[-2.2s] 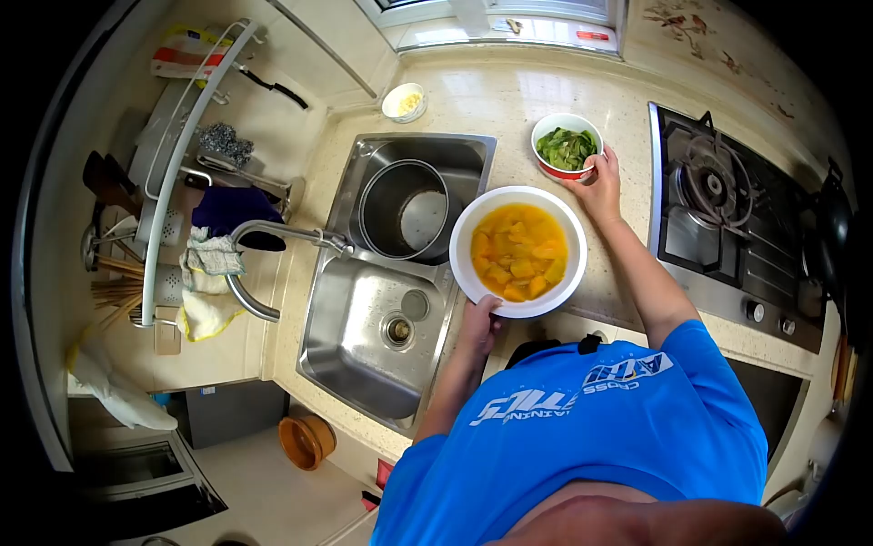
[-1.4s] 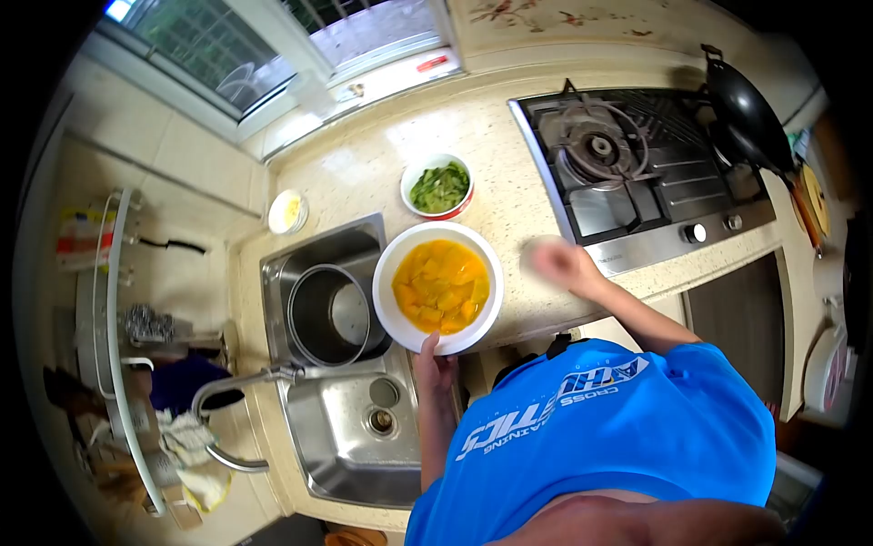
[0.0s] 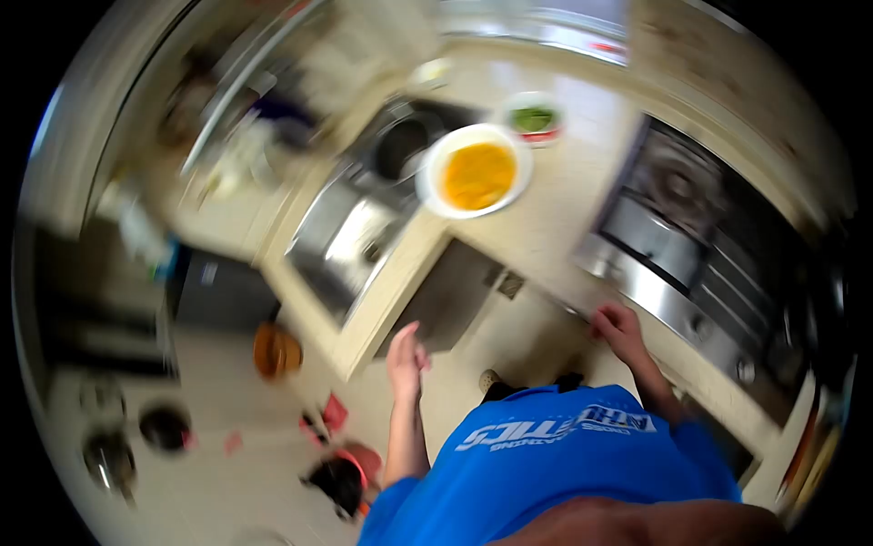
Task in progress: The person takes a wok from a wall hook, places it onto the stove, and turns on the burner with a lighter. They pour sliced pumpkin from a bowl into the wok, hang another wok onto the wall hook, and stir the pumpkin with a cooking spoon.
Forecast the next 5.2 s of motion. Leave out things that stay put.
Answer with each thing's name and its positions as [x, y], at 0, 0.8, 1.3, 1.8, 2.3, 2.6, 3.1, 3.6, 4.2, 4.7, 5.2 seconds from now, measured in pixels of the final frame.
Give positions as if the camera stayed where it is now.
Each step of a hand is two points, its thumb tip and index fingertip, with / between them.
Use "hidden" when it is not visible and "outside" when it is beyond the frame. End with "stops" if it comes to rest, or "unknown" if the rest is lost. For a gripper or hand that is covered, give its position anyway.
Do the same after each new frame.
black wok with black handle: [165, 429] [165, 429] [165, 429] [165, 429] [165, 429] [160, 426] [160, 426] [160, 428] [163, 420] [159, 372] [203, 353]
left hand: [407, 334]/[420, 329] [315, 497]/[310, 491] [230, 479]/[229, 473] [159, 441]/[160, 437] [132, 430]/[135, 437] [131, 424]/[134, 431] [131, 424]/[133, 430] [132, 425]/[133, 430] [138, 413]/[137, 418] [138, 373]/[134, 370] [183, 369]/[178, 364]
right hand: [594, 314]/[593, 322] [352, 430]/[357, 431] [297, 394]/[299, 394] [267, 344]/[270, 346] [238, 357]/[241, 357] [239, 358]/[241, 358] [242, 356]/[243, 356] [249, 354]/[249, 354] [249, 357]/[250, 356] [224, 364]/[226, 365] [201, 354]/[205, 373]

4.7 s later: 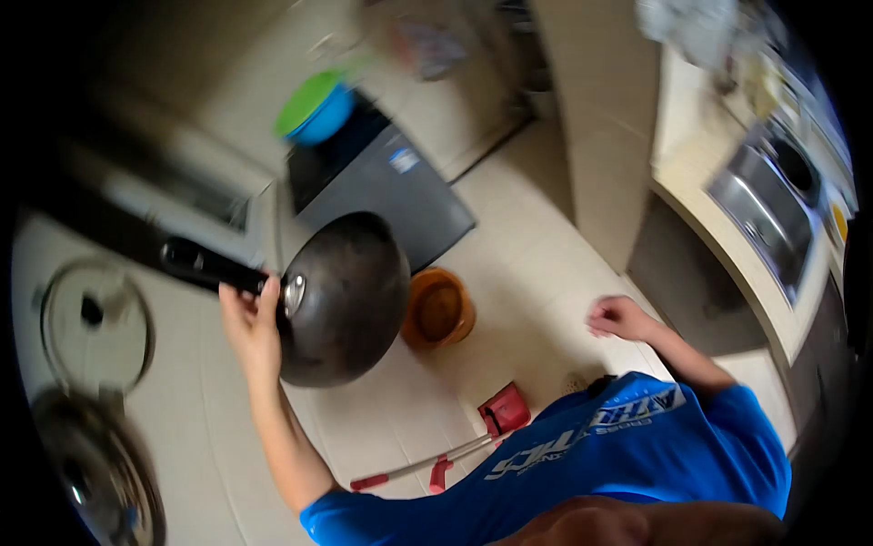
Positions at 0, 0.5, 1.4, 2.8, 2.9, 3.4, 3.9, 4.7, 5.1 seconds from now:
black wok with black handle: [341, 299] [707, 290] hidden hidden hidden hidden hidden hidden hidden
left hand: [272, 281]/[252, 265] [763, 319]/[775, 301] unknown
right hand: [592, 323]/[597, 326] [734, 290]/[695, 339] unknown

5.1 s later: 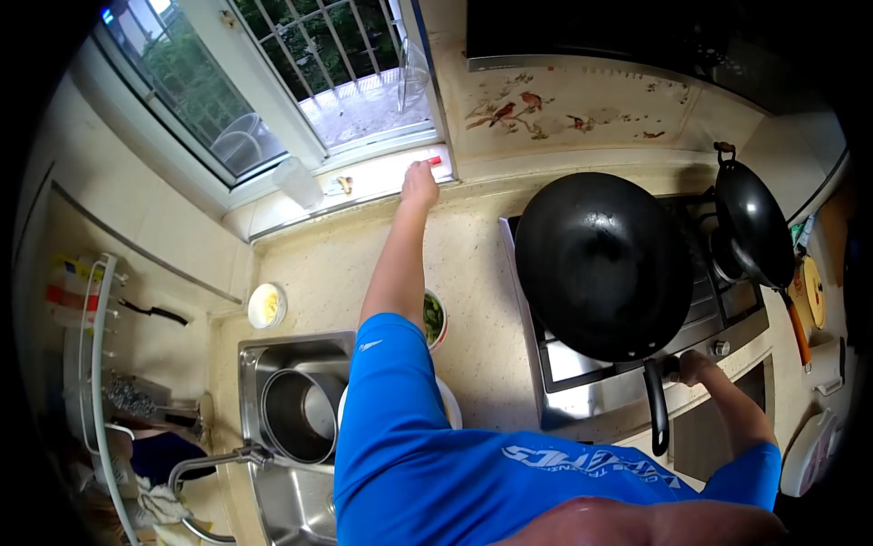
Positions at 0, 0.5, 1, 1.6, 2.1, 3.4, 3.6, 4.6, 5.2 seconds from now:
red lighter: [432, 162] [435, 165] [449, 248] [537, 384] [569, 392] [577, 354] [578, 336] [495, 379] [409, 182]
silver stove knob: [672, 366] [671, 366] [675, 387] [674, 396] [672, 385] hidden hidden hidden hidden
left hand: [427, 176]/[428, 164] [430, 170]/[428, 171] [463, 255]/[457, 252] [546, 396]/[543, 389] [579, 403]/[578, 398] [590, 359]/[579, 379] [587, 343]/[578, 361] [499, 421]/[489, 408] [395, 196]/[385, 187]
right hand: [668, 381]/[683, 376] [667, 379]/[681, 371] [670, 380]/[689, 381] [667, 375]/[683, 377] [678, 378]/[683, 369] [682, 364]/[678, 358] [680, 364]/[678, 357] stops

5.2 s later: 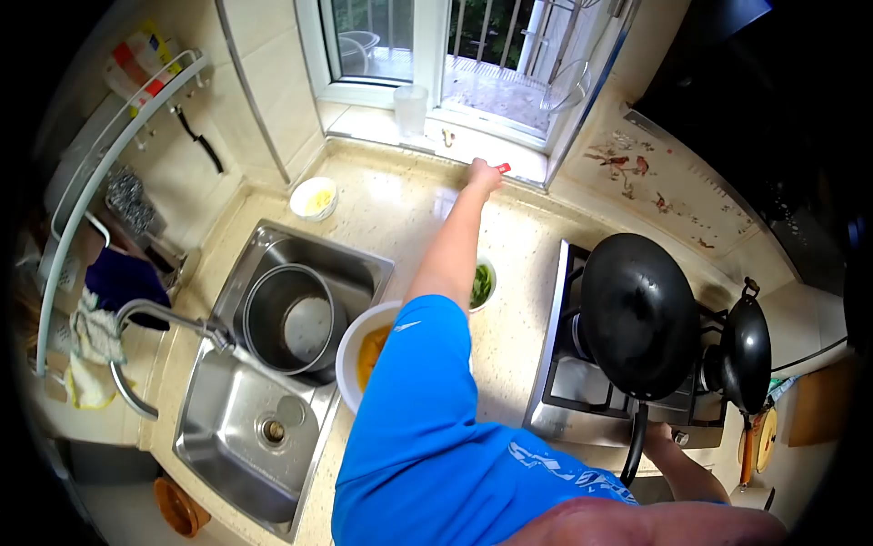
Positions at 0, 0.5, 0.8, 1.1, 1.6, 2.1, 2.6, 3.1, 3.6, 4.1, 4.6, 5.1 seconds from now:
red lighter: [501, 169] [504, 144] stops
left hand: [489, 173]/[483, 160] [476, 156]/[461, 142] [535, 263]/[532, 240] [620, 456]/[618, 453] [633, 446]/[622, 452] [615, 461]/[621, 473] [532, 497]/[541, 501] [561, 502]/[566, 505] [585, 500]/[586, 503] [572, 508]/[573, 510] [547, 513]/[551, 515] [541, 513]/[543, 515]
right hand: [641, 429]/[643, 424] [641, 435]/[642, 433] [642, 436]/[643, 431] [637, 433]/[636, 424] [626, 433]/[628, 427] [621, 429]/[624, 421] [627, 437]/[633, 433] [623, 454]/[654, 412] stops

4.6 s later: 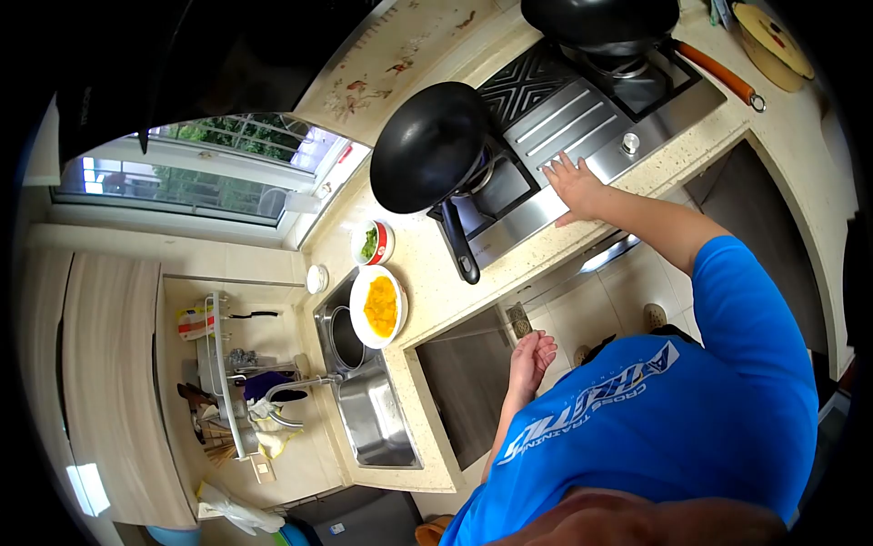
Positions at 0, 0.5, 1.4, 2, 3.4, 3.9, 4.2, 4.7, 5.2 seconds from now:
left hand: [533, 334]/[544, 333] [526, 337]/[535, 337] [513, 339]/[522, 338] [513, 338]/[521, 337] [516, 342]/[524, 341] [518, 343]/[526, 342] [521, 342]/[530, 341] [524, 341]/[534, 341] [540, 338]/[549, 338]

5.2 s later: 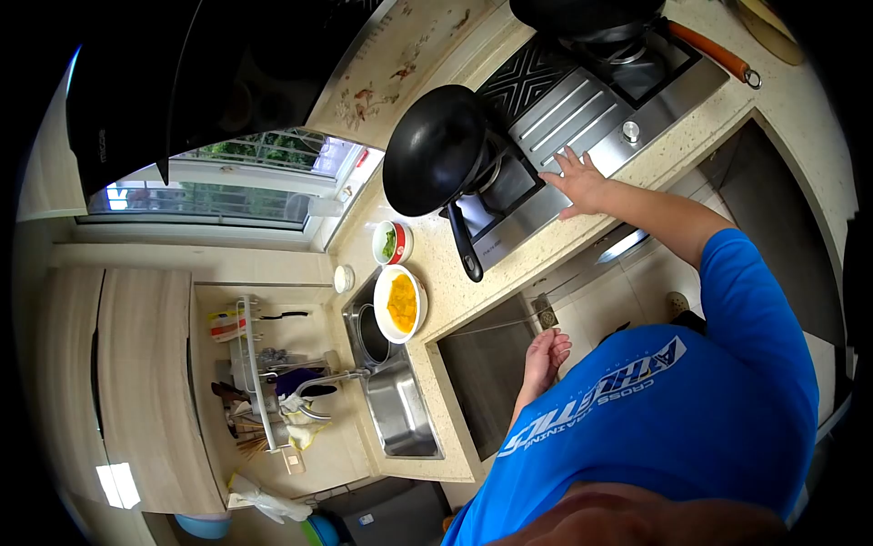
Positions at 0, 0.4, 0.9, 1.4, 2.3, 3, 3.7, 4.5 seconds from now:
red lighter: [362, 158] [362, 158] [362, 158] [362, 158] [362, 158] [359, 161] [368, 180] [382, 211]
left hand: [549, 331]/[558, 332] [564, 318]/[573, 320] [571, 309]/[578, 312] [549, 322]/[557, 323] [340, 226]/[345, 226] [362, 164]/[358, 158] [365, 168]/[362, 169] [374, 213]/[369, 213]
right hand: [567, 217]/[547, 171] [567, 206]/[557, 160] [548, 194]/[543, 157] [551, 203]/[543, 161] [519, 212]/[510, 166] unknown

